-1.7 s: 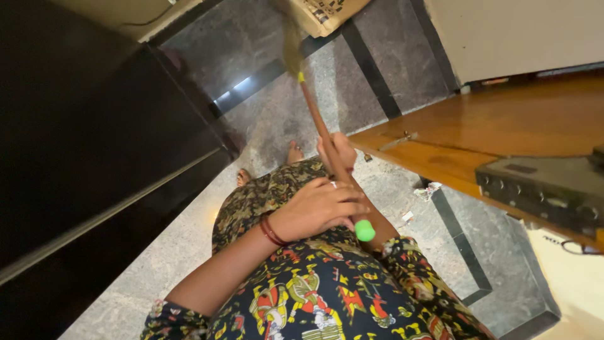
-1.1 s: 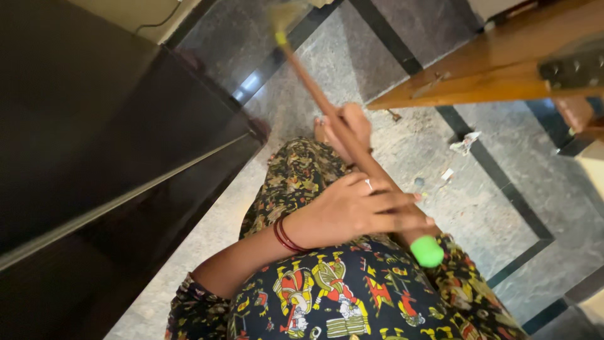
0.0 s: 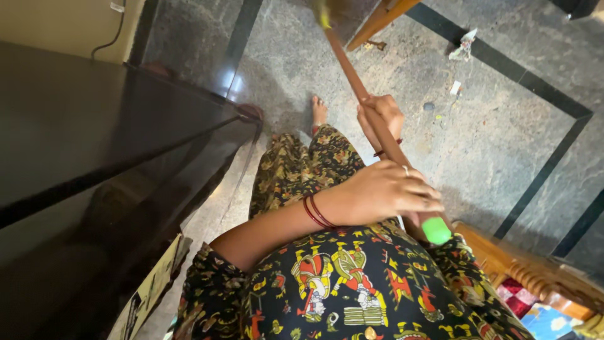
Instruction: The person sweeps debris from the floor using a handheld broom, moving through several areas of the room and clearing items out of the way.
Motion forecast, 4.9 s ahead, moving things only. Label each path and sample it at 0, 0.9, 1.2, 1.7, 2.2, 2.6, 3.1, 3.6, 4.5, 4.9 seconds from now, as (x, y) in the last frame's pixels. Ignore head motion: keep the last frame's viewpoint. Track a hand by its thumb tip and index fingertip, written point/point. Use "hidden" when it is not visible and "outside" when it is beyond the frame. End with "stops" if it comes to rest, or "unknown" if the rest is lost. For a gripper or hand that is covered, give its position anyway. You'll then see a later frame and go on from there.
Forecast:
grass broom with brown handle and green cap: (347, 68) (373, 134) (405, 144) (378, 210) (411, 187) (444, 178) (381, 195) (400, 190) (396, 196) (411, 206)
left hand: (415, 217)/(440, 207) (437, 258)/(452, 247) (440, 279)/(460, 279) (441, 287)/(462, 283) (442, 290)/(461, 284) (431, 297)/(457, 296) (410, 278)/(433, 277) (440, 281)/(457, 271) (447, 316)/(474, 320) (450, 316)/(495, 316)
right hand: (360, 108)/(366, 104) (372, 167)/(374, 161) (384, 180)/(387, 173) (335, 198)/(334, 191) (357, 182)/(355, 176) (375, 180)/(380, 173) (330, 186)/(331, 181) (348, 173)/(346, 170) (356, 204)/(353, 198) (380, 218)/(378, 214)

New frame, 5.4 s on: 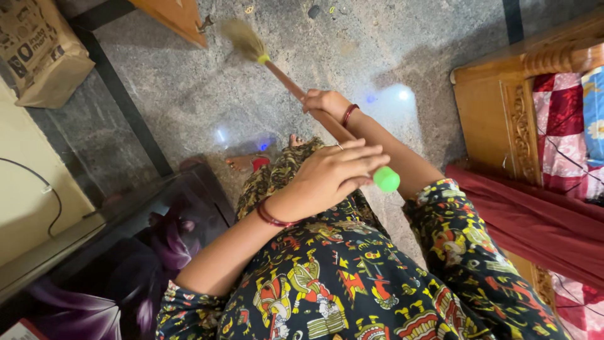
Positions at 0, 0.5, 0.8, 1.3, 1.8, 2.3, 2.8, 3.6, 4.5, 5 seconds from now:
grass broom with brown handle and green cap: (290, 85) (304, 160) (325, 136) (297, 111) (320, 141) (275, 78) (189, 161) (83, 127) (41, 59) outside
left hand: (372, 181)/(387, 153) (391, 233)/(414, 206) (380, 212)/(395, 174) (363, 208)/(387, 196) (402, 214)/(427, 182) (387, 211)/(411, 189) (309, 207)/(318, 186) (204, 184)/(209, 164) (76, 62)/(69, 23) (11, 50)/outside
right hand: (311, 114)/(305, 113) (331, 182)/(325, 181) (325, 161)/(324, 157) (314, 151)/(309, 148) (355, 157)/(350, 157) (324, 118)/(317, 116) (252, 170)/(246, 169) (179, 134)/(175, 132) (127, 66)/(120, 58) (96, 126)/(86, 122)

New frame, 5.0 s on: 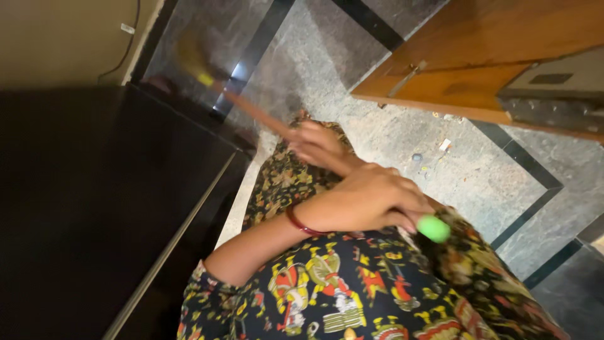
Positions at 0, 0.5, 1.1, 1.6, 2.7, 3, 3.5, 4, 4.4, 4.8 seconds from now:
grass broom with brown handle and green cap: (250, 110) (257, 76) (369, 52) (386, 3) (380, 15) (387, 2) (391, 3) (395, 21) outside outside
printed brown paper bag: outside outside outside outside outside outside (186, 39) (206, 51) (212, 49) (212, 49)
left hand: (409, 231)/(430, 218) (374, 164)/(394, 152) (410, 144)/(419, 138) (302, 0)/(304, 4) outside outside (194, 81)/(187, 91) (217, 98)/(208, 112) (260, 41)/(253, 21) (323, 86)/(347, 36)
right hand: (295, 152)/(294, 142) (280, 85)/(278, 93) (384, 97)/(394, 93) (393, 47)/(403, 49) (415, 18)/(417, 20) (438, 7)/(439, 9) (459, 4)/(457, 5) (425, 43)/(429, 47) (348, 47)/(350, 29) (269, 59)/(266, 54)

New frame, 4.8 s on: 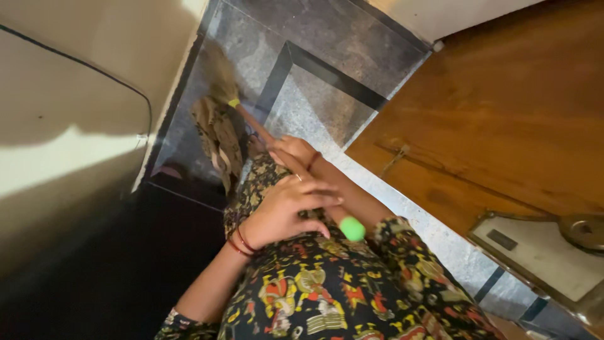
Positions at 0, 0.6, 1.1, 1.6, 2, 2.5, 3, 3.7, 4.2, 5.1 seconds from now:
grass broom with brown handle and green cap: (259, 128) (309, 82) (345, 93) (115, 164) (163, 161) (316, 172) (368, 144) (319, 196) (375, 169) (299, 155)
left hand: (329, 239)/(343, 200) (358, 214)/(368, 193) (341, 291)/(371, 267) (176, 274)/(201, 260) (230, 288)/(261, 266) (362, 287)/(382, 284) (393, 294)/(416, 284) (375, 307)/(393, 302) (399, 309)/(425, 303) (380, 272)/(404, 253)
right hand: (274, 159)/(271, 153) (303, 105)/(305, 99) (314, 123)/(315, 116) (100, 188)/(99, 179) (140, 177)/(139, 165) (300, 193)/(304, 183) (353, 162)/(357, 154) (319, 215)/(316, 211) (365, 186)/(369, 179) (310, 174)/(307, 163)

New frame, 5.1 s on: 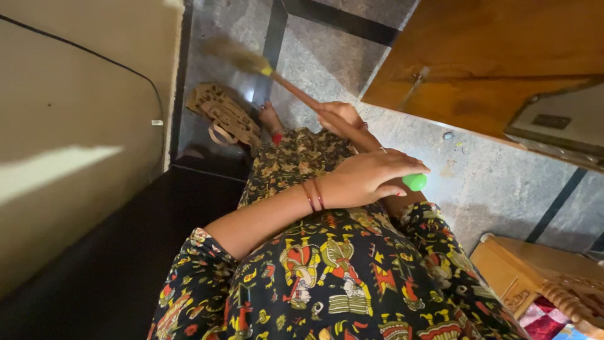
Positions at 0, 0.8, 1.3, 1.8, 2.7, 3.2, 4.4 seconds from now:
grass broom with brown handle and green cap: (300, 94) (270, 117) (306, 73) (230, 90) outside outside outside
left hand: (403, 194)/(427, 168) (379, 204)/(410, 182) (377, 202)/(407, 186) (355, 195)/(376, 182) (363, 83)/(389, 70) (322, 110)/(340, 73) (242, 100)/(241, 84)
right hand: (321, 121)/(316, 109) (312, 157)/(311, 155) (329, 110)/(329, 101) (282, 131)/(276, 125) (323, 37)/(326, 31) (276, 7)/outside (221, 21)/(222, 12)

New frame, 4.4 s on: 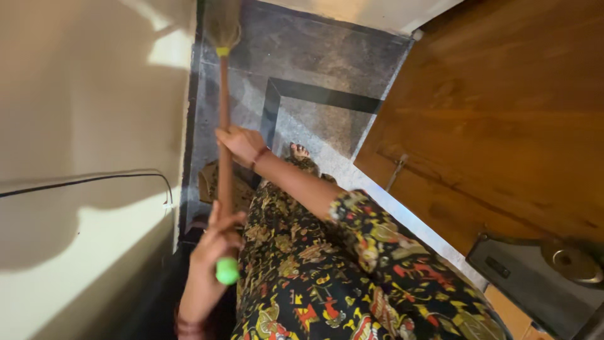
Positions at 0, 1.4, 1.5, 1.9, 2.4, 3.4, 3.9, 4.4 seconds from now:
grass broom with brown handle and green cap: (224, 99) (294, 133) (263, 140) (261, 138) (333, 152) (255, 155) (341, 166) (276, 175)
left hand: (242, 252)/(241, 244) (245, 322)/(256, 312) (234, 314)/(243, 304) (251, 248)/(260, 240) (296, 255)/(305, 255) (259, 270)/(268, 261) (299, 258)/(312, 260) outside/(245, 338)
right hand: (222, 143)/(222, 136) (273, 160)/(277, 154) (253, 163)/(253, 154) (254, 150)/(254, 150) (315, 159)/(318, 157) (253, 182)/(252, 172) (327, 170)/(329, 165) (268, 177)/(268, 168)

